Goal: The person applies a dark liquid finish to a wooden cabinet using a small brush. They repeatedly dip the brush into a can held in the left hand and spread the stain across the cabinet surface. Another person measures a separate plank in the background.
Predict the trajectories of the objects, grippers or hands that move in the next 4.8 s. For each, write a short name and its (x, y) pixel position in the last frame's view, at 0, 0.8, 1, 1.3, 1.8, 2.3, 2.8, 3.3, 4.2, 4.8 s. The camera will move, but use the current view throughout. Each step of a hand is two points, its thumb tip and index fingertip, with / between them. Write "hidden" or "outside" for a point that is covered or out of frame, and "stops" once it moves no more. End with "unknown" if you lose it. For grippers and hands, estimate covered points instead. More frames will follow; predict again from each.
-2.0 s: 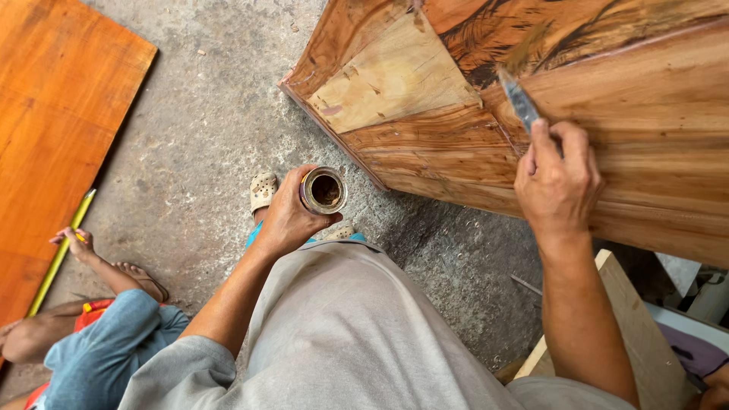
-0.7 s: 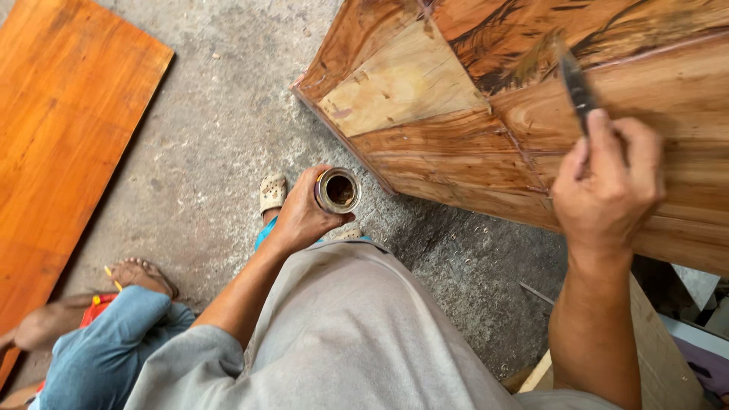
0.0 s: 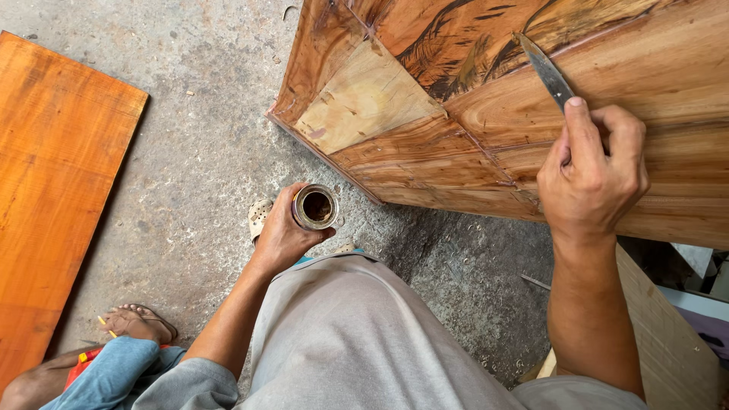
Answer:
small knife-like applicator brush with dark handle: (554, 80) (513, 112) (551, 83) (525, 112) (526, 108) (520, 103) (503, 120) (383, 215) (368, 215) (522, 120)
left hand: (334, 233)/(308, 186) (333, 230)/(310, 187) (332, 231)/(308, 187) (330, 230)/(309, 186) (327, 231)/(309, 189) (329, 233)/(310, 189) (328, 234)/(313, 188) (334, 227)/(315, 177) (335, 220)/(311, 169) (333, 226)/(310, 176)
right hand: (573, 132)/(573, 101) (534, 145)/(533, 122) (555, 141)/(560, 116) (534, 155)/(540, 129) (524, 143)/(540, 119) (517, 143)/(530, 119) (513, 157)/(524, 130) (410, 225)/(402, 215) (393, 223)/(386, 210) (535, 154)/(540, 140)

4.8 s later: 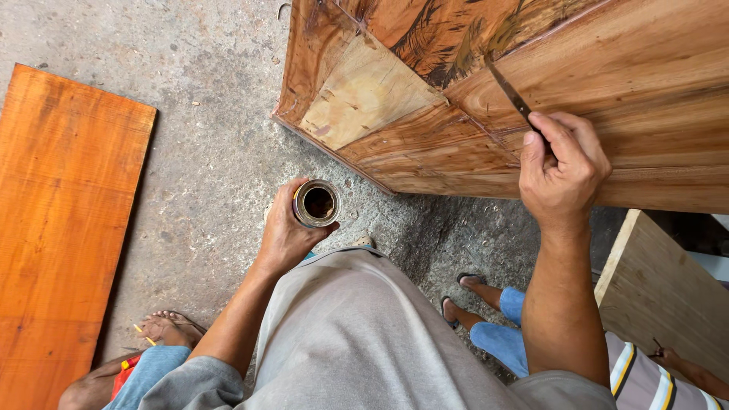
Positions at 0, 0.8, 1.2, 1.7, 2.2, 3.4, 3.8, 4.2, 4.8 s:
small knife-like applicator brush with dark handle: (515, 99) (512, 84) (531, 84) (511, 103) (498, 102) (486, 93) (471, 116) stops
right hand: (533, 132)/(536, 118) (533, 120)/(532, 102) (547, 131)/(547, 106) (538, 134)/(538, 112) (517, 131)/(524, 117) (511, 135)/(508, 115) (493, 148)/(490, 123) stops

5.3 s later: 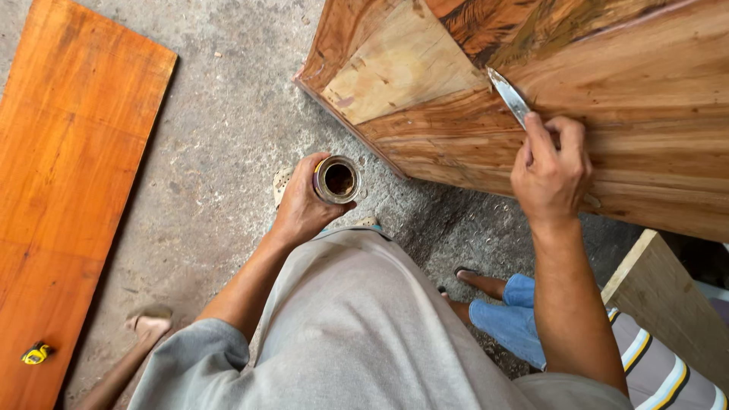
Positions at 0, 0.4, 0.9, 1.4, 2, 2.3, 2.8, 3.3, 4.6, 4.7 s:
small knife-like applicator brush with dark handle: (515, 101) (502, 106) (541, 101) (515, 79) (504, 97) (496, 95) (510, 83) (503, 93) (514, 84) (496, 97)
right hand: (530, 139)/(527, 118) (523, 143)/(523, 119) (548, 138)/(554, 119) (538, 112)/(535, 94) (525, 129)/(522, 106) (519, 123)/(518, 104) (529, 123)/(526, 101) (519, 128)/(518, 107) (526, 126)/(529, 101) (520, 135)/(520, 107)

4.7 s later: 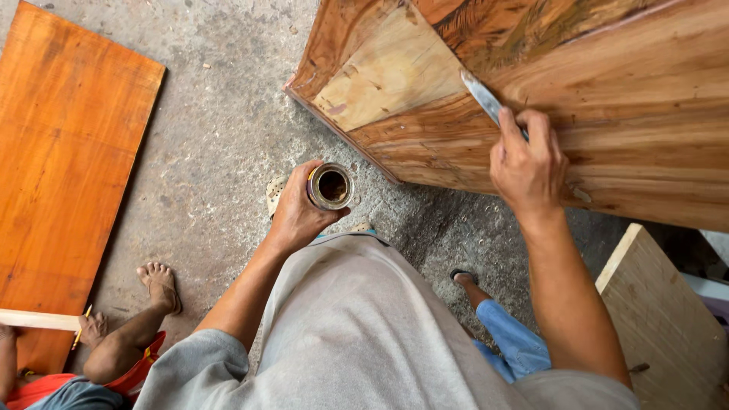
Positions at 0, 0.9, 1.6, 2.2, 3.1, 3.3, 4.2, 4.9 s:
small open metal can of wood stain: (330, 186) (332, 185) (330, 186) (359, 215) (307, 193) (249, 170) (183, 128) (182, 123)
small knife-like applicator brush with dark handle: (487, 101) (511, 103) (415, 208) (407, 236) (421, 213) (413, 190) (459, 71) (464, 60)
left hand: (349, 209)/(323, 160) (349, 211)/(326, 162) (346, 211)/(329, 159) (365, 229)/(357, 187) (323, 217)/(305, 169) (270, 197)/(250, 144) (208, 162)/(181, 108) (208, 156)/(185, 102)
right hand: (512, 138)/(512, 111) (531, 145)/(528, 119) (439, 225)/(436, 212) (428, 244)/(424, 231) (439, 231)/(436, 220) (421, 214)/(422, 204) (457, 108)/(468, 94) (465, 103)/(477, 84)

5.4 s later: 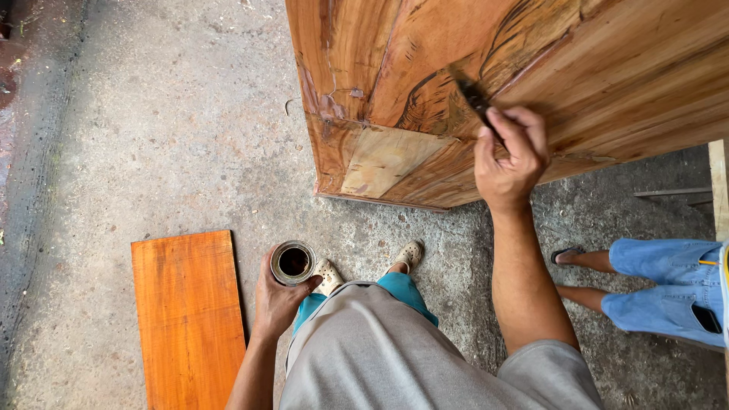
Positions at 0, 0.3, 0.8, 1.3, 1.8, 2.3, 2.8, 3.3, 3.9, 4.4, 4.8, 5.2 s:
small knife-like applicator brush with dark handle: (476, 99) (487, 99) (469, 109) (463, 109) (457, 110) (460, 115) (453, 120) (448, 130) (474, 114) (439, 132) (457, 133) (477, 130)
right hand: (486, 128)/(491, 114) (497, 129)/(503, 110) (481, 132)/(485, 116) (478, 135)/(483, 120) (468, 134)/(475, 116) (478, 141)/(481, 122) (468, 139)/(469, 123) (476, 152)/(473, 136) (490, 144)/(493, 127) (461, 154)/(462, 137) (477, 148)/(477, 138) (495, 148)/(497, 132)

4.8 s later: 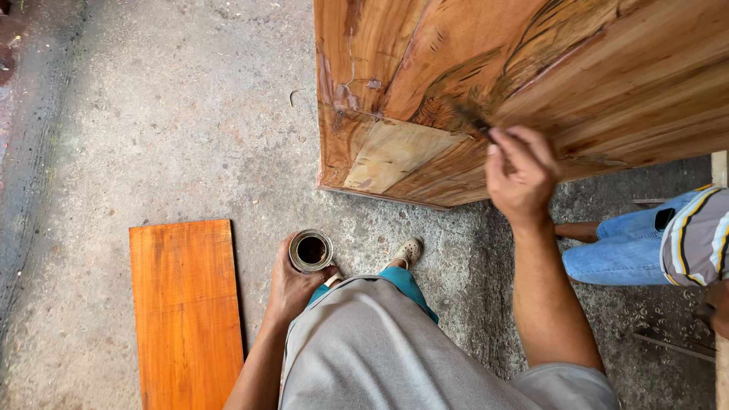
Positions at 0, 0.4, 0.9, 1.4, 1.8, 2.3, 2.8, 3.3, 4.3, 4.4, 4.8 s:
small open metal can of wood stain: (311, 251) (312, 249) (315, 251) (312, 249) (313, 249) (312, 248) (316, 249) (316, 246) (338, 242) (346, 245) (355, 249)
small knife-like applicator brush with dark handle: (476, 122) (498, 119) (515, 110) (491, 108) (498, 103) (522, 100) (488, 107) (480, 103) (394, 232) (380, 246) (381, 250)
left hand: (338, 266)/(308, 233) (339, 266)/(308, 228) (339, 270)/(310, 232) (338, 267)/(309, 232) (339, 267)/(311, 233) (338, 268)/(308, 232) (339, 267)/(312, 233) (339, 265)/(312, 229) (356, 261)/(326, 221) (362, 263)/(336, 222) (367, 266)/(345, 226)
right hand: (496, 137)/(497, 127) (516, 138)/(520, 121) (529, 131)/(537, 116) (505, 135)/(511, 120) (514, 133)/(522, 114) (533, 128)/(542, 111) (508, 135)/(505, 116) (502, 124)/(498, 109) (422, 235)/(410, 227) (406, 248)/(396, 238) (397, 252)/(389, 242)

